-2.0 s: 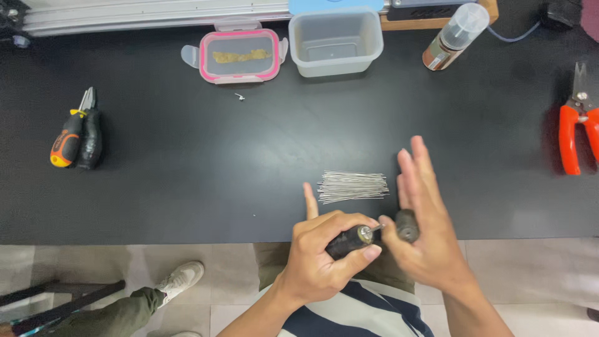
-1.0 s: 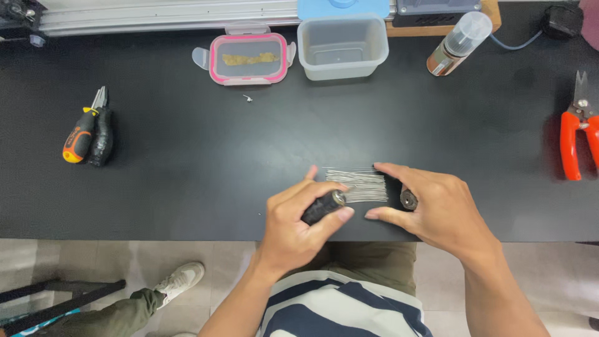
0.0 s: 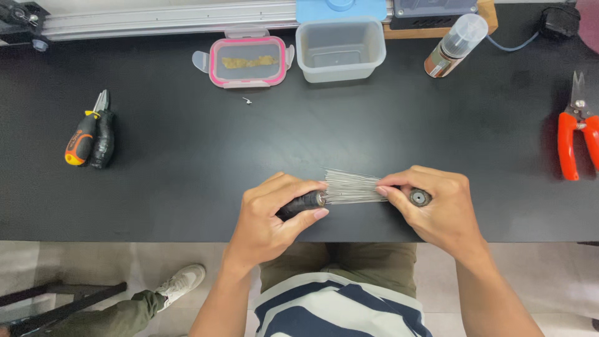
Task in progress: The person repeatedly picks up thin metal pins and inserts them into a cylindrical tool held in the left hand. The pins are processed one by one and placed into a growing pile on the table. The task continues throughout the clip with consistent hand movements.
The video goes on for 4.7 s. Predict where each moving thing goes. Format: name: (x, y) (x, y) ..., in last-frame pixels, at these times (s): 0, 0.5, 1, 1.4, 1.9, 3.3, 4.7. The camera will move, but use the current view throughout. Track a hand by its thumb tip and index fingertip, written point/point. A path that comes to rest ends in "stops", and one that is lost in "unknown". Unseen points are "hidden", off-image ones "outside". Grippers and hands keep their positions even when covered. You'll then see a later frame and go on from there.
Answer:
black cylindrical tool with metal rod: (299, 203) (304, 206) (316, 235) (333, 261) (334, 266) (350, 242) (355, 232)
gray cylindrical winding tool with hole: (418, 197) (420, 195) (483, 213) (468, 232) (462, 229) (409, 240) (395, 220)
thin metal pin: hidden hidden (398, 234) (388, 268) (395, 253) (380, 209) (373, 241)
left hand: (326, 208)/(323, 190) (328, 211)/(330, 191) (337, 254)/(351, 222) (353, 285)/(383, 252) (356, 284)/(378, 268) (378, 259)/(380, 217) (364, 238)/(363, 212)
right hand: (379, 186)/(379, 188) (382, 184)/(382, 187) (418, 213)/(423, 212) (405, 241)/(403, 236) (400, 236)/(401, 233) (402, 247)/(423, 235) (398, 264)/(393, 200)

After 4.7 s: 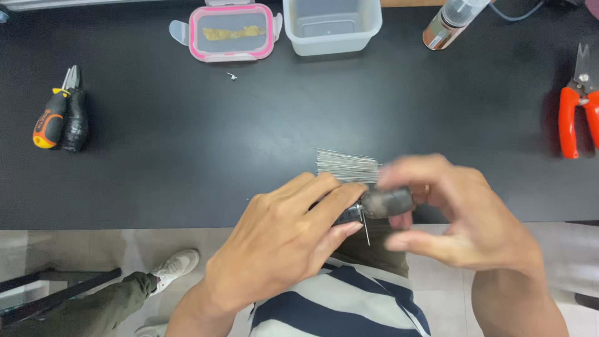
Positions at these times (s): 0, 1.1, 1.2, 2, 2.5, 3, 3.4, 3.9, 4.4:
black cylindrical tool with metal rod: (346, 215) (351, 214) (353, 215) (309, 198) (261, 165) (302, 219) (321, 239) (322, 240) (325, 216)
gray cylindrical winding tool with hole: (388, 202) (387, 205) (388, 205) (408, 177) (405, 182) (467, 188) (448, 201) (446, 200) (406, 191)
thin metal pin: (365, 225) (362, 207) (363, 206) (336, 191) (249, 88) (245, 71) stops
thin metal pin: hidden hidden hidden hidden hidden (379, 202) (370, 236) (374, 226) (361, 188)
left hand: (355, 222)/(355, 194) (350, 221)/(371, 165) (350, 217)/(372, 170) (331, 206)/(335, 182) (278, 173)/(260, 108) (327, 236)/(344, 201) (342, 262)/(373, 221) (346, 261)/(369, 234) (351, 226)/(361, 196)
right hand: (391, 247)/(386, 181) (395, 176)/(424, 219) (394, 176)/(423, 227) (375, 169)/(377, 162) (368, 175)/(368, 168) (405, 184)/(408, 184) (392, 210)/(389, 208) (388, 208)/(388, 206) (417, 193)/(412, 180)

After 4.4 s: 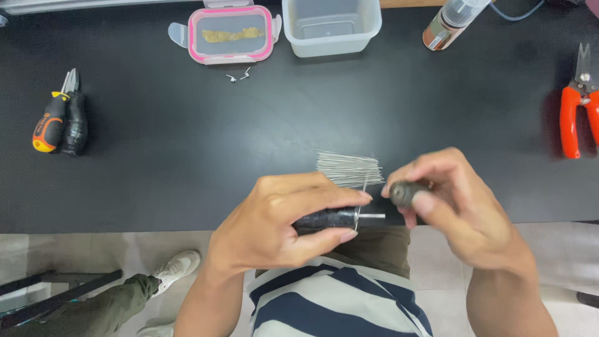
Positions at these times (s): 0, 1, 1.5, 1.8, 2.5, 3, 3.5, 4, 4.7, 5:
black cylindrical tool with metal rod: (327, 220) (340, 222) (367, 234) (366, 232) (353, 221) (356, 218) (346, 212) (319, 205) (245, 154) (287, 187)
gray cylindrical winding tool with hole: (408, 194) (399, 214) (405, 221) (402, 221) (396, 208) (392, 205) (388, 201) (414, 175) (405, 182) (414, 180)
thin metal pin: (363, 191) (363, 189) (384, 263) (375, 228) (376, 234) (363, 218) (358, 207) (341, 199) (240, 68) (238, 72)
left hand: (353, 230)/(363, 199) (365, 233)/(368, 197) (370, 238)/(383, 206) (368, 232)/(398, 188) (360, 230)/(375, 161) (355, 225)/(375, 198) (353, 223)/(365, 163) (339, 210)/(339, 192) (262, 159)/(249, 97) (312, 195)/(320, 160)
right hand: (419, 196)/(414, 182) (391, 229)/(414, 207) (430, 199)/(422, 235) (428, 195)/(427, 238) (394, 225)/(384, 196) (417, 180)/(420, 220) (399, 211)/(395, 203) (379, 169)/(384, 162) (368, 185)/(369, 164) (374, 169)/(375, 169)

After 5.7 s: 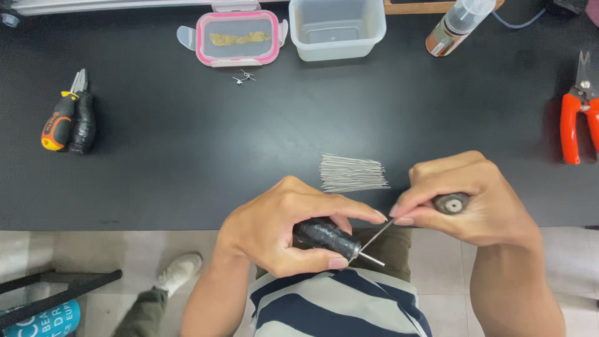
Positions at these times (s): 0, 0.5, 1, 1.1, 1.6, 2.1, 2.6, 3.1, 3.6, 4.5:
black cylindrical tool with metal rod: (326, 238) (329, 243) (329, 237) (329, 230) (334, 223) (338, 224) (345, 227) (363, 228) (359, 220) (354, 218)
gray cylindrical winding tool with hole: (451, 203) (444, 200) (429, 187) (413, 195) (418, 216) (401, 219) (400, 225) (402, 219) (396, 208) (391, 204)
thin metal pin: (376, 236) (378, 229) (378, 211) (375, 199) (369, 185) (365, 187) (363, 196) (379, 223) (368, 219) (365, 217)
left hand: (347, 260)/(375, 218) (350, 264)/(373, 243) (354, 253)/(373, 230) (355, 240)/(370, 214) (368, 232)/(368, 199) (370, 233)/(367, 200) (372, 240)/(367, 205) (365, 237)/(391, 172) (354, 223)/(377, 200) (358, 227)/(356, 204)
right hand: (396, 217)/(396, 215) (389, 213)/(391, 211) (414, 212)/(409, 173) (430, 195)/(418, 185) (400, 233)/(422, 216) (393, 227)/(416, 214) (393, 246)/(409, 209) (409, 238)/(397, 208) (423, 184)/(427, 224) (399, 249)/(390, 187)

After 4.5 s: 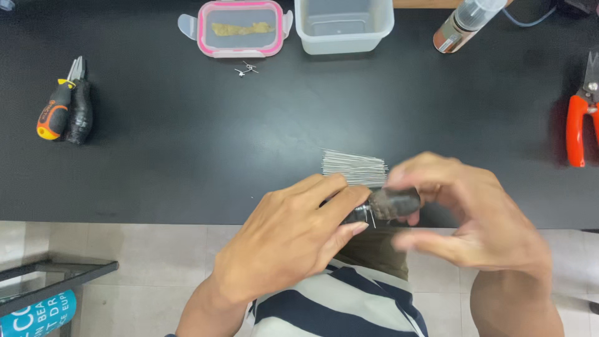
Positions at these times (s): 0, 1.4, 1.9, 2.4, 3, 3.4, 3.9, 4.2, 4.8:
black cylindrical tool with metal rod: (356, 215) (297, 175) (279, 170) (311, 221) (331, 243) (332, 246) (333, 246) (335, 220) (339, 215)
gray cylindrical winding tool with hole: (394, 202) (416, 180) (418, 182) (488, 197) (462, 204) (463, 207) (458, 206) (422, 187) (419, 209)
thin metal pin: (372, 215) hidden (260, 62) stops
thin metal pin: hidden hidden hidden (394, 218) (380, 239) (386, 233) (384, 233) (374, 192) (373, 179)
left hand: (360, 225)/(359, 201) (313, 181)/(314, 163) (299, 177)/(304, 128) (335, 241)/(357, 208) (351, 268)/(382, 235) (356, 270)/(379, 247) (355, 268)/(379, 246) (362, 235)/(374, 203) (370, 230)/(372, 195)
right hand: (400, 247)/(394, 184) (383, 173)/(384, 166) (379, 170)/(379, 171) (421, 199)/(423, 192) (404, 209)/(402, 209) (403, 213)/(403, 211) (402, 213)/(400, 211) (433, 190)/(432, 179) (402, 230)/(416, 194)

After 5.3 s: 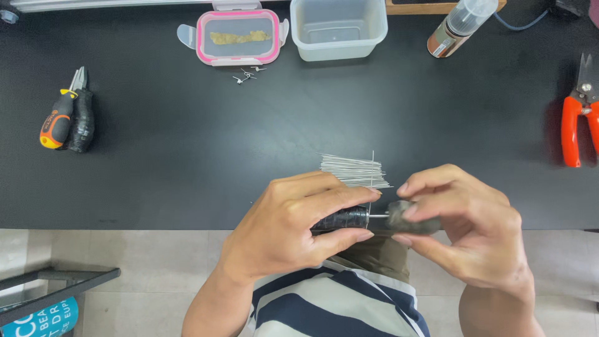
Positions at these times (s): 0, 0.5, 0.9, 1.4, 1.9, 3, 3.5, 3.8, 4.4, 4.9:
black cylindrical tool with metal rod: (341, 220) (345, 222) (373, 234) (362, 224) (358, 222) (349, 219) (325, 213) (313, 203) (276, 177) (303, 220)
gray cylindrical winding tool with hole: (414, 217) (404, 220) (411, 223) (399, 212) (399, 210) (394, 210) (417, 186) (413, 187) (411, 190) (472, 196)
thin metal pin: (372, 184) (365, 186) (393, 263) (379, 247) (379, 236) (366, 217) (350, 208) (338, 198) (258, 82) (258, 82)
left hand: (371, 233)/(373, 194) (374, 236)/(372, 197) (379, 239)/(392, 206) (367, 230)/(374, 200) (363, 234)/(382, 167) (357, 232)/(370, 173) (349, 220)/(346, 202) (333, 209)/(336, 192) (296, 185)/(282, 119) (326, 235)/(345, 204)
right hand: (396, 235)/(411, 216) (395, 236)/(419, 213) (442, 204)/(425, 235) (406, 260)/(391, 184) (396, 234)/(389, 199) (392, 229)/(389, 202) (383, 177)/(388, 172) (380, 179)/(384, 175) (375, 179)/(374, 178) (412, 190)/(414, 192)

